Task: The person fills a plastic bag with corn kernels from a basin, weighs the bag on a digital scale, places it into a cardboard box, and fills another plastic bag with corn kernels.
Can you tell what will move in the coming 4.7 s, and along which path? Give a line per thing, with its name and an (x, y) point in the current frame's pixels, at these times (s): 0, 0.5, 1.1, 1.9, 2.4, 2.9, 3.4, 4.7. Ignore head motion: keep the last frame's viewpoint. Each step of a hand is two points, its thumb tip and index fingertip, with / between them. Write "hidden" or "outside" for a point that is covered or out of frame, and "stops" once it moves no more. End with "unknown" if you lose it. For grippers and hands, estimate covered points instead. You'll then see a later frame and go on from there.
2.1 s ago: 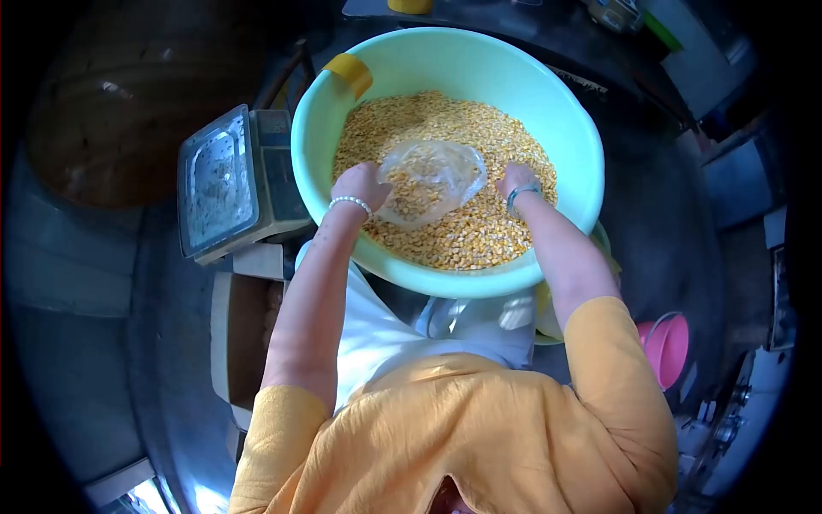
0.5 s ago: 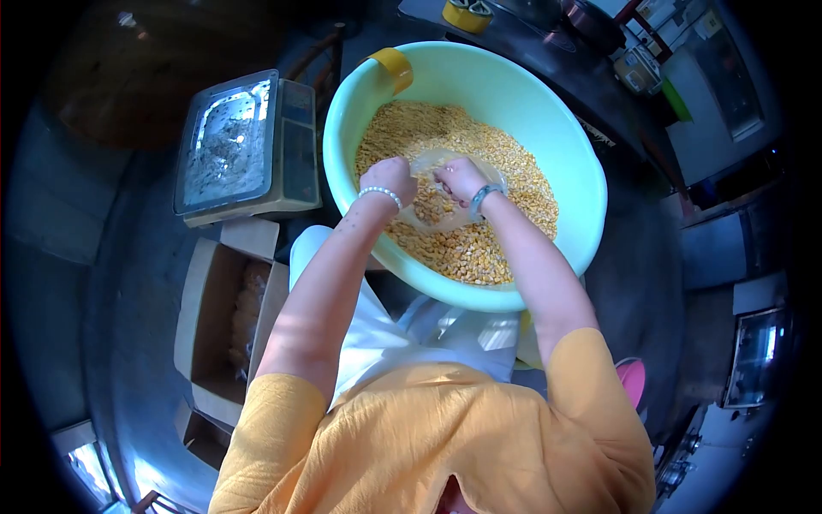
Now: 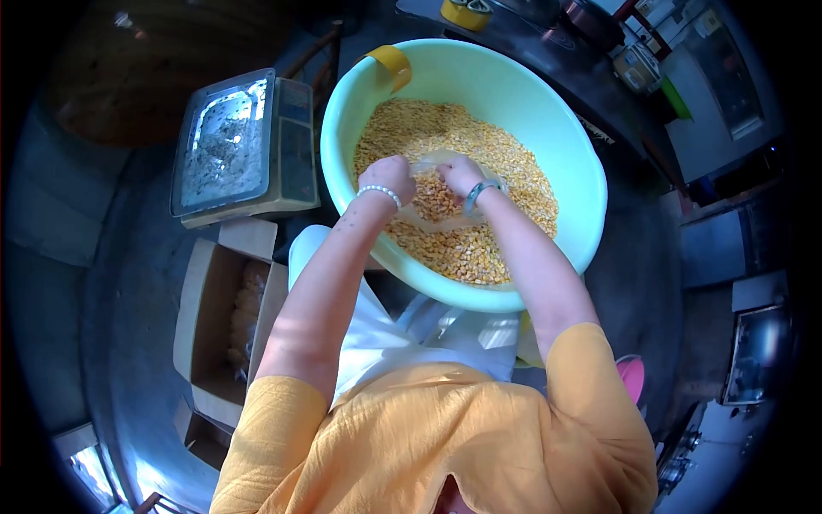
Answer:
clear plastic bag of corn kernels: (437, 197) (458, 184) (454, 194) (451, 195) (453, 194) (440, 198) (444, 197) (448, 196)
right hand: (439, 170)/(439, 173) (407, 204)/(403, 199) (505, 186)/(506, 177) (486, 195)/(491, 197) (494, 190)/(497, 195) (433, 176)/(438, 186) (411, 174)/(401, 173) (483, 199)/(487, 190)

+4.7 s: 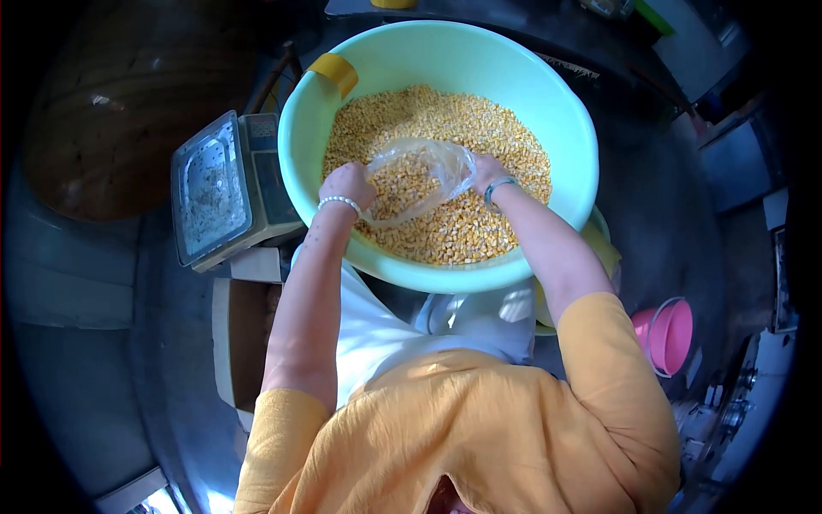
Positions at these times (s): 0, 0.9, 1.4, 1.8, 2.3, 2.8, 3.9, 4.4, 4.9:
clear plastic bag of corn kernels: (416, 181) (415, 180) (412, 179) (399, 187) (403, 181) (410, 171) (418, 177) stops
left hand: (364, 186)/(362, 178) (366, 188)/(363, 180) (365, 187)/(363, 178) (365, 185)/(365, 178) (366, 184)/(366, 177) (367, 185)/(366, 176) (368, 183)/(364, 174) (364, 185)/(364, 174) (349, 195)/(350, 179)
right hand: (463, 173)/(467, 162) (460, 171)/(465, 173) (479, 124)/(476, 132) (391, 164)/(398, 163) (422, 148)/(422, 152) (404, 186)/(412, 185) (457, 173)/(467, 172) (456, 168)/(465, 172) (475, 133)/(483, 145)

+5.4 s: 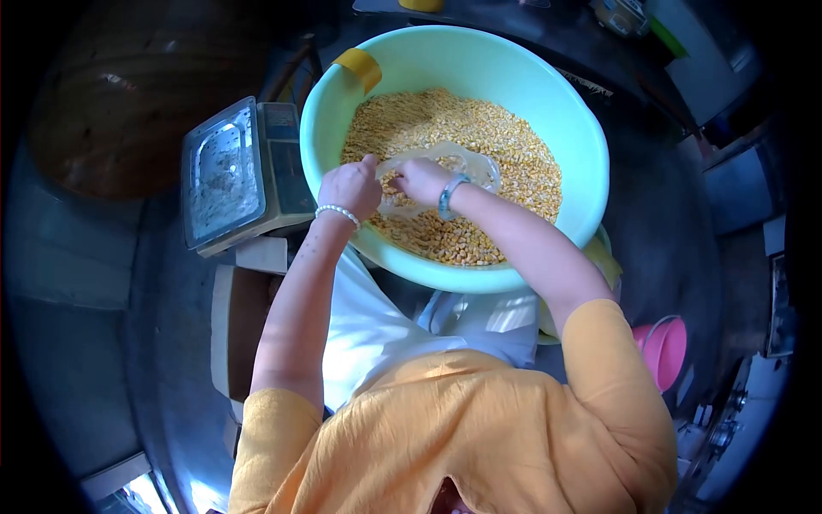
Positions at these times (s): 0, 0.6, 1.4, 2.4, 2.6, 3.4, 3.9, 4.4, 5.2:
clear plastic bag of corn kernels: (432, 180) (424, 178) (427, 181) (432, 182) (433, 183) (424, 183) (415, 186) (422, 182) (433, 181)
right hand: (393, 183)/(401, 185) (392, 169)/(383, 171) (470, 137)/(460, 133) (472, 181)/(478, 181) (471, 178)/(477, 180) (447, 151)/(452, 164) (416, 157)/(423, 158) (433, 189)/(422, 186) (482, 169)/(484, 164)

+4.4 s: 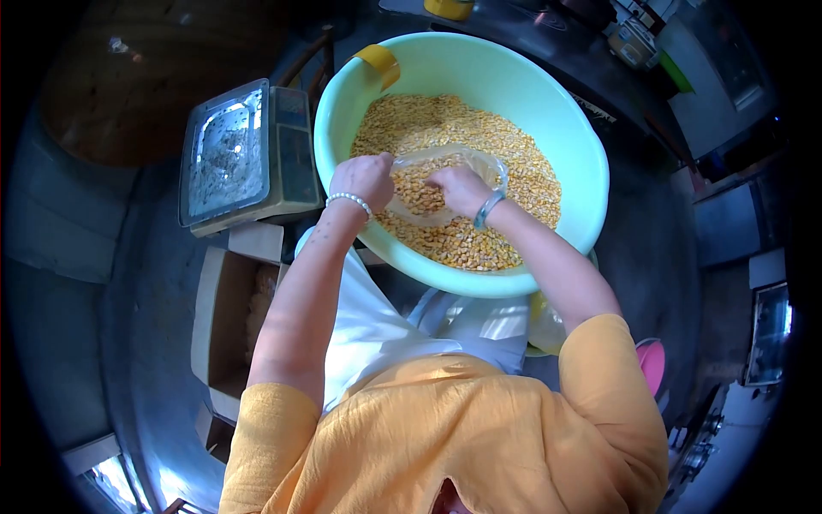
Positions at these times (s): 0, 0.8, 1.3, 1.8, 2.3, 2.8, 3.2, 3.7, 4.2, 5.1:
right hand: (441, 192)/(430, 188) (487, 178)/(488, 175) (468, 183)/(476, 186) (473, 186)/(479, 189) (492, 167)/(498, 171) (423, 174)/(428, 178) (407, 166)/(417, 173) (443, 156)/(431, 155) (496, 186)/(497, 187) (469, 186)/(476, 189)

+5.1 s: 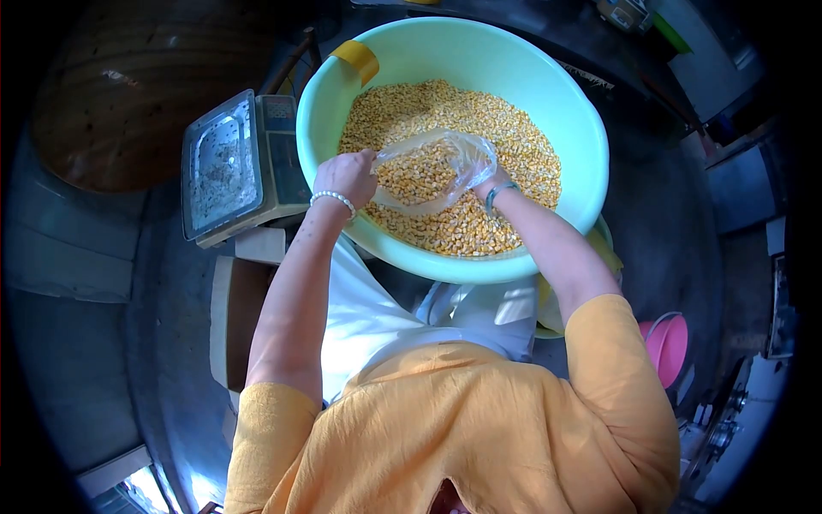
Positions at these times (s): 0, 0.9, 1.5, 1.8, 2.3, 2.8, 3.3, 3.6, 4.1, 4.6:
right hand: (459, 170)/(469, 172) (411, 166)/(418, 169) (440, 139)/(436, 137) (435, 174)/(423, 169) (469, 127)/(456, 121) (456, 166)/(461, 175) (462, 182)/(466, 184) (460, 179)/(466, 179) (494, 130)/(494, 143) (428, 142)/(435, 149)

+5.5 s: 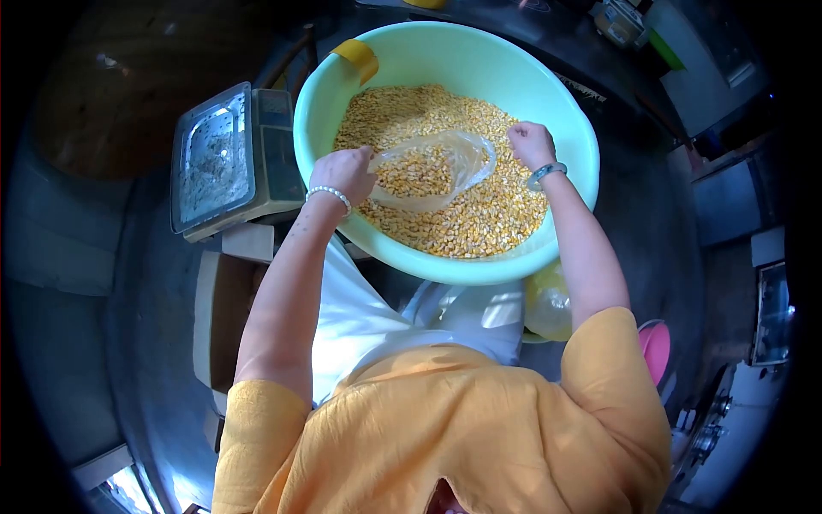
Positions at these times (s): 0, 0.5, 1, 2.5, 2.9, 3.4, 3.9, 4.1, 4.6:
clear plastic bag of corn kernels: (426, 171) (429, 170) (429, 170) (415, 176) (410, 175) (416, 175) (426, 169) stops
right hand: (506, 130)/(510, 137) (481, 204)/(493, 194) (483, 211)/(479, 192) (403, 180)/(409, 175) (395, 165)/(401, 159) (408, 164)/(399, 158) (495, 123)/(482, 124) (492, 153)/(488, 153) (457, 173)/(465, 176)

